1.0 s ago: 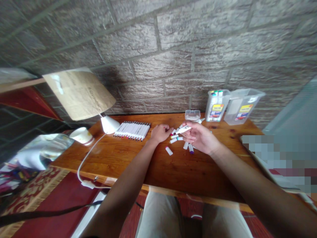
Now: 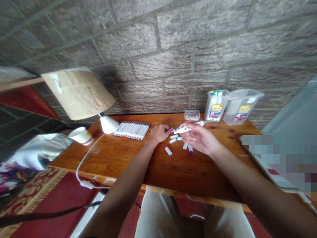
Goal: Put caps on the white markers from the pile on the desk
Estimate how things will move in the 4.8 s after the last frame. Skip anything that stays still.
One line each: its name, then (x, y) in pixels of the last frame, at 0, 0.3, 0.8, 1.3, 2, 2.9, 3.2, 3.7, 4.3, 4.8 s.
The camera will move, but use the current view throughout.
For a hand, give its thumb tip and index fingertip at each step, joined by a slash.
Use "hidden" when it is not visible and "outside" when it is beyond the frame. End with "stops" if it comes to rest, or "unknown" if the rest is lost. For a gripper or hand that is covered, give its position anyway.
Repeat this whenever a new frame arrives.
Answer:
white dual-tip marker: (187, 128) (186, 127) (188, 126) (188, 127) (188, 129) (183, 135) stops
right hand: (187, 126)/(184, 127) (186, 128)/(183, 125) (186, 125)/(181, 126) (187, 123)/(182, 130) (180, 132)/(182, 133) (175, 144)/(175, 144) (176, 135)/(174, 135) (181, 136)/(179, 133) (181, 136)/(178, 132) (180, 133)/(179, 133)

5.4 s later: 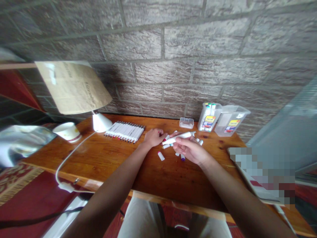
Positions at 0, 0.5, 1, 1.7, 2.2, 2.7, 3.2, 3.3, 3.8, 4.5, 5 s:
white dual-tip marker: (178, 138) (178, 137) (178, 137) (178, 137) (179, 138) (178, 139) (179, 140) (179, 139) (180, 138) (179, 139) (188, 135)
right hand: (176, 139)/(170, 138) (176, 138)/(169, 139) (177, 136)/(170, 140) (180, 135)/(173, 143) (179, 138)/(171, 142) (177, 139)/(172, 141) (176, 139)/(173, 140) (177, 138)/(174, 140) (175, 134)/(174, 139) (172, 135)/(174, 142) (182, 127)/(186, 135)

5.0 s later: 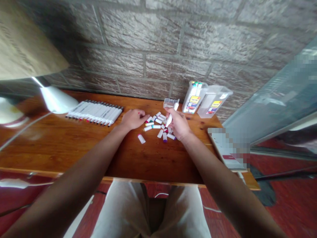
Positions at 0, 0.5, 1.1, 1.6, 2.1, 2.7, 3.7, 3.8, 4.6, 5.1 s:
white dual-tip marker: (171, 116) (185, 111) (166, 120) (156, 129) (159, 127) (158, 125) (170, 114) (170, 115) (173, 113) (173, 113)
left hand: (150, 116)/(145, 121) (150, 116)/(145, 120) (150, 116)/(145, 120) (150, 115)/(145, 121) (150, 116)/(145, 120) (150, 115)/(145, 121) (113, 97)/(113, 99) (101, 97)/(100, 98) (90, 114)/(89, 109) (89, 117)/(90, 111)
right hand: (166, 107)/(169, 116) (184, 97)/(182, 108) (158, 116)/(161, 124) (148, 135)/(151, 138) (150, 131)/(156, 136) (150, 128)/(154, 133) (162, 112)/(166, 122) (162, 112)/(166, 121) (164, 109)/(166, 119) (165, 109)/(168, 120)

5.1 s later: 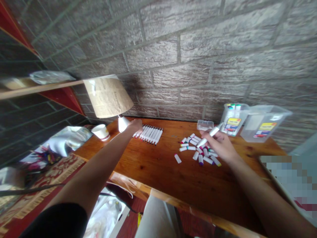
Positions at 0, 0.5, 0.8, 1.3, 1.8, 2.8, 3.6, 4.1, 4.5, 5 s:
white dual-tip marker: (209, 137) (210, 136) (210, 140) (206, 139) (196, 144) (190, 154) (196, 159) stops
white marker with red tips: (139, 131) (166, 119) (189, 123) (189, 127) (189, 129) (175, 121) (193, 139) (215, 126) (218, 123) (217, 126)
left hand: (139, 136)/(140, 131) (166, 121)/(166, 121) (192, 125)/(192, 122) (193, 130)/(191, 129) (191, 134)/(189, 132) (177, 122)/(177, 121) (194, 138)/(195, 137) (186, 134)/(184, 137) (189, 145)/(188, 143) (185, 145)/(187, 145)
right hand: (199, 132)/(203, 142) (201, 131)/(204, 140) (200, 134)/(200, 138) (198, 133)/(198, 137) (189, 147)/(189, 146) (185, 158)/(192, 159) (195, 142)/(187, 132) (205, 127)/(204, 128) (209, 124)/(210, 133) (209, 123)/(212, 134)

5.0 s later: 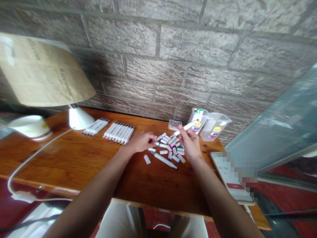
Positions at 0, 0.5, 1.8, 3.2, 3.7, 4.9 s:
white marker with red tips: (185, 128) (187, 127) (196, 132) (197, 130) (199, 130) (190, 136)
small white marker cap: (154, 140) (162, 133) stops
left hand: (156, 144)/(157, 144) (163, 136)/(164, 133) (164, 137)/(165, 133) (166, 138)/(166, 133) (167, 139)/(164, 133) (163, 135)/(164, 132)
right hand: (180, 125)/(181, 135) (186, 123)/(178, 128) (182, 129)/(180, 129) (187, 126)/(185, 127) (189, 126)/(184, 128) (177, 133)/(176, 134)

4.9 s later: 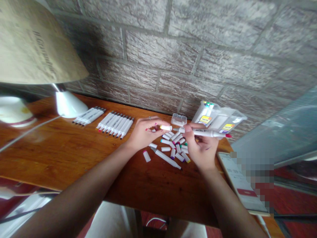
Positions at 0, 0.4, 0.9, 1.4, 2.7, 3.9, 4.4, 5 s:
white marker with red tips: (202, 133) (198, 134) (213, 127) (209, 124) (208, 128) (213, 128) (211, 130) (207, 133)
small white marker cap: (166, 128) (166, 128) (168, 126) (172, 132) (171, 134) (172, 128) stops
left hand: (168, 131)/(169, 127) (169, 131)/(170, 128) (170, 131)/(171, 125) (176, 139)/(175, 131) (171, 135)/(173, 133) (176, 135)/(177, 132) (176, 134)/(180, 131) (176, 133)/(180, 130)
right hand: (186, 128)/(184, 130) (183, 129)/(181, 130) (200, 119)/(195, 121) (207, 116)/(197, 128) (193, 125)/(188, 131) (199, 118)/(199, 116) (193, 124)/(189, 125) (188, 128)/(186, 127)

